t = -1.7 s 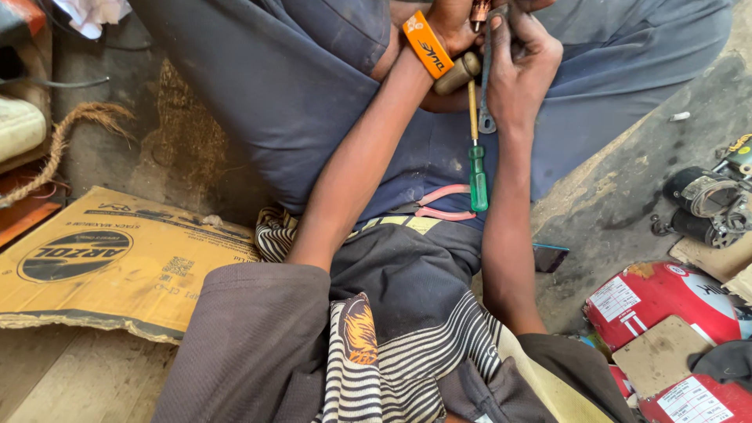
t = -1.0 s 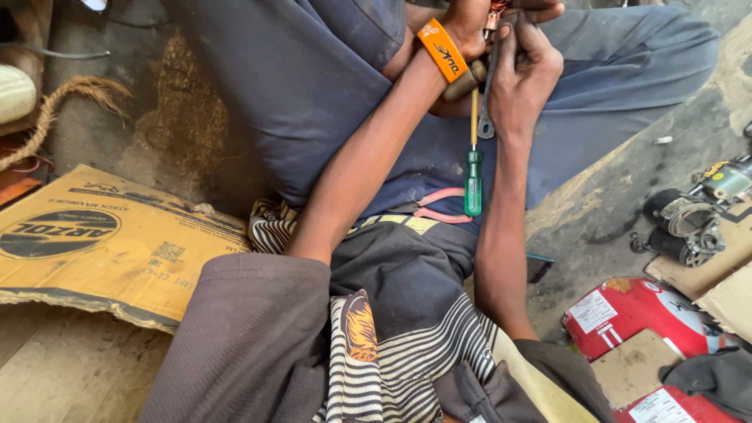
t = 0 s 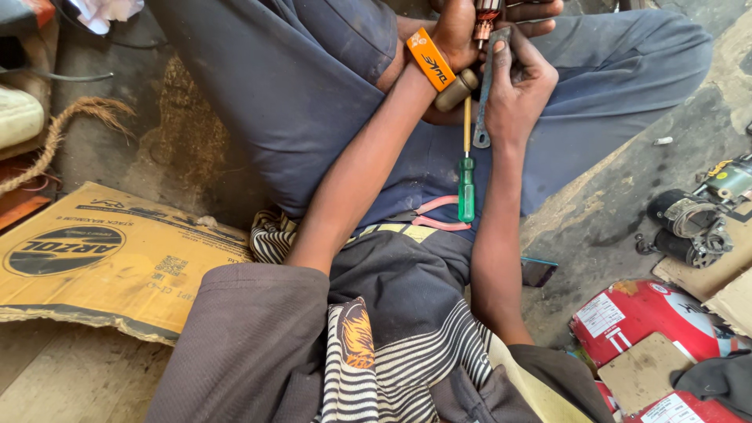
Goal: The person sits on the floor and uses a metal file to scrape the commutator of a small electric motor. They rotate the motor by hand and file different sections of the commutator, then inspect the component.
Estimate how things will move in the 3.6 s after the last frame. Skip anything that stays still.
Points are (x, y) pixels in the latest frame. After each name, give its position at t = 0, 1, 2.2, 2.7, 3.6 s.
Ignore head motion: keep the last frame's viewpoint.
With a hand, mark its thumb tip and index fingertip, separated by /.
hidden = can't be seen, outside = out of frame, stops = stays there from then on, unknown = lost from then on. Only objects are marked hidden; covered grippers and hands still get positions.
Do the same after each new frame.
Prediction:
copper-wound motor armature: hidden (496, 2) (496, 5) (491, 9) (484, 15)
right hand: (500, 30)/(500, 11) (514, 34)/(506, 26) (519, 31)/(510, 23) (509, 27)/(505, 13) (500, 29)/(498, 19)

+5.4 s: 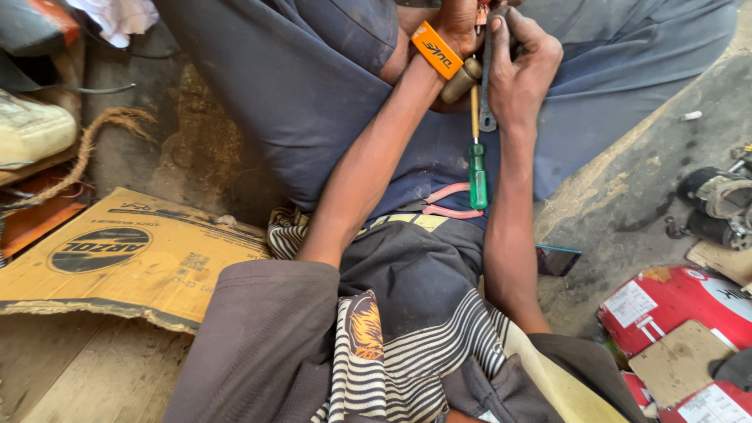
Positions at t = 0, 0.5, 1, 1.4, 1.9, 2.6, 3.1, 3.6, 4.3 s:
right hand: (496, 7)/(493, 16) (503, 9)/(495, 21) (495, 19)/(497, 23) (509, 13)/(507, 4) (509, 5)/(506, 2) (495, 21)/(493, 21) (504, 8)/(499, 12) (501, 7)/(498, 11) (500, 18)/(497, 27)

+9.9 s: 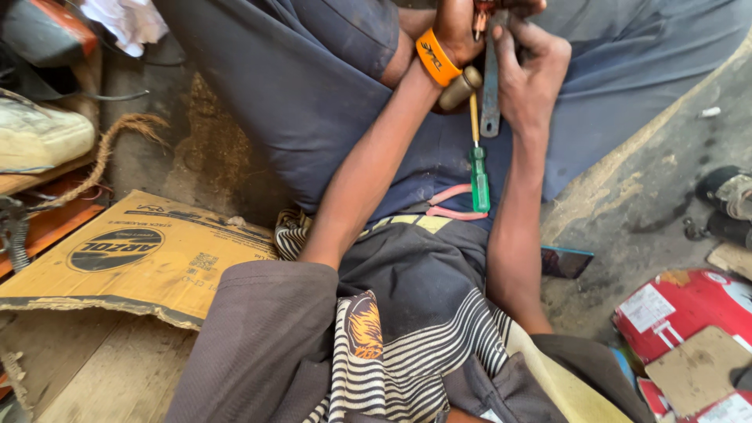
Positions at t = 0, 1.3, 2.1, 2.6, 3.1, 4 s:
copper-wound motor armature: (483, 12) (475, 57) (552, 92) outside outside (547, 42)
flat metal file blade: (490, 82) (508, 144) stops
left hand: outside outside/(495, 5) outside (495, 24)/outside unknown
right hand: (499, 26)/(498, 28) (641, 44)/(725, 11) (571, 75)/(554, 67) outside outside (549, 51)/(561, 31)

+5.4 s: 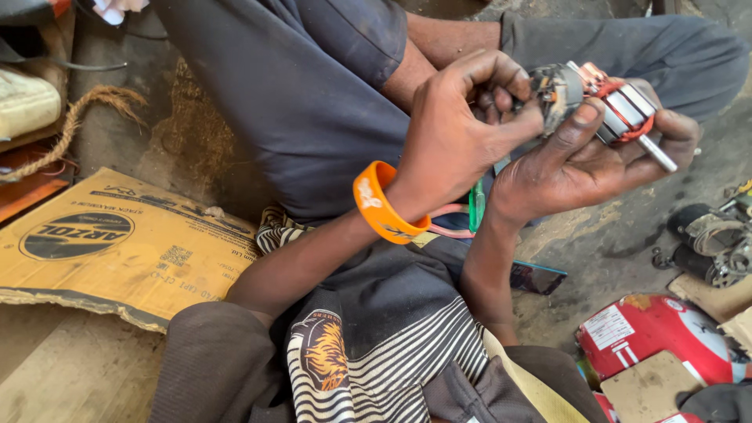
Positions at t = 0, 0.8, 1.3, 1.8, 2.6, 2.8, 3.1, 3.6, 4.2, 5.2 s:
copper-wound motor armature: (623, 110) (623, 133) (611, 149) (623, 106) (569, 197) (560, 212) (537, 205) (533, 207) (528, 206) (518, 210)
round motor brush holder cap: (552, 98) (563, 100) (557, 114) (535, 96) (519, 185) (522, 182) (521, 179) (516, 177) stops
left hand: (535, 110)/(522, 98) (535, 117)/(544, 114) (535, 115)/(540, 134) (524, 111)/(517, 113) (500, 207)/(499, 188) (504, 203)/(502, 186) (505, 201)/(514, 187) (499, 202)/(504, 185) (496, 202)/(496, 185) (505, 184)/(516, 171)
right hand: (595, 108)/(661, 113) (589, 132)/(653, 136) (553, 122)/(627, 132) (609, 114)/(651, 97) (558, 197)/(593, 189) (543, 214)/(579, 203) (520, 214)/(552, 205) (513, 211)/(549, 213) (509, 204)/(542, 215) (500, 211)/(530, 207)

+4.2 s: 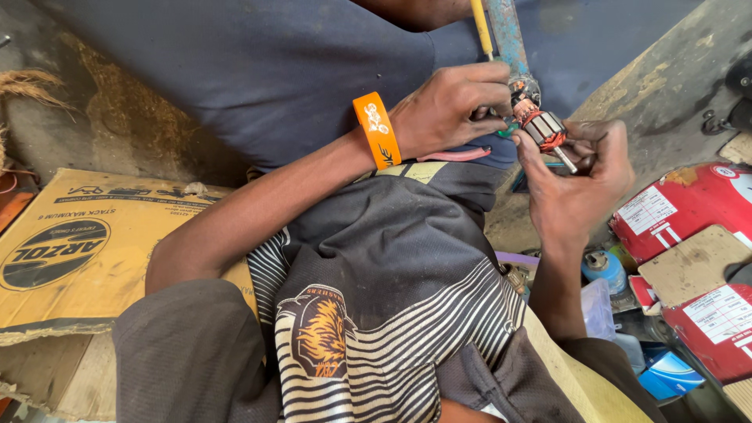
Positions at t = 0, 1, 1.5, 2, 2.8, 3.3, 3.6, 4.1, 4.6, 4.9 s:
copper-wound motor armature: (543, 130) (530, 139) (530, 139) (516, 136) (510, 137) (509, 135) (501, 135) (491, 137) (497, 136) (506, 131)
round motor brush holder cap: (522, 94) (523, 100) (516, 98) (508, 101) (506, 111) (508, 107) (502, 100) (498, 93) (498, 96) (480, 113)
left hand: (501, 132)/(498, 110) (510, 107)/(524, 86) (511, 99)/(514, 84) (500, 96)/(508, 82) (509, 103)/(517, 82) (512, 102)/(517, 82) (490, 101)/(496, 82) (490, 99)/(474, 78) (485, 103)/(481, 102) (475, 107)/(501, 73)
right hand: (518, 133)/(563, 138) (507, 144)/(546, 133) (505, 145)/(545, 128) (499, 151)/(528, 119) (499, 154)/(521, 124) (496, 153)/(520, 123) (482, 152)/(510, 125) (475, 152)/(501, 130) (480, 151)/(504, 122) (493, 146)/(520, 117)

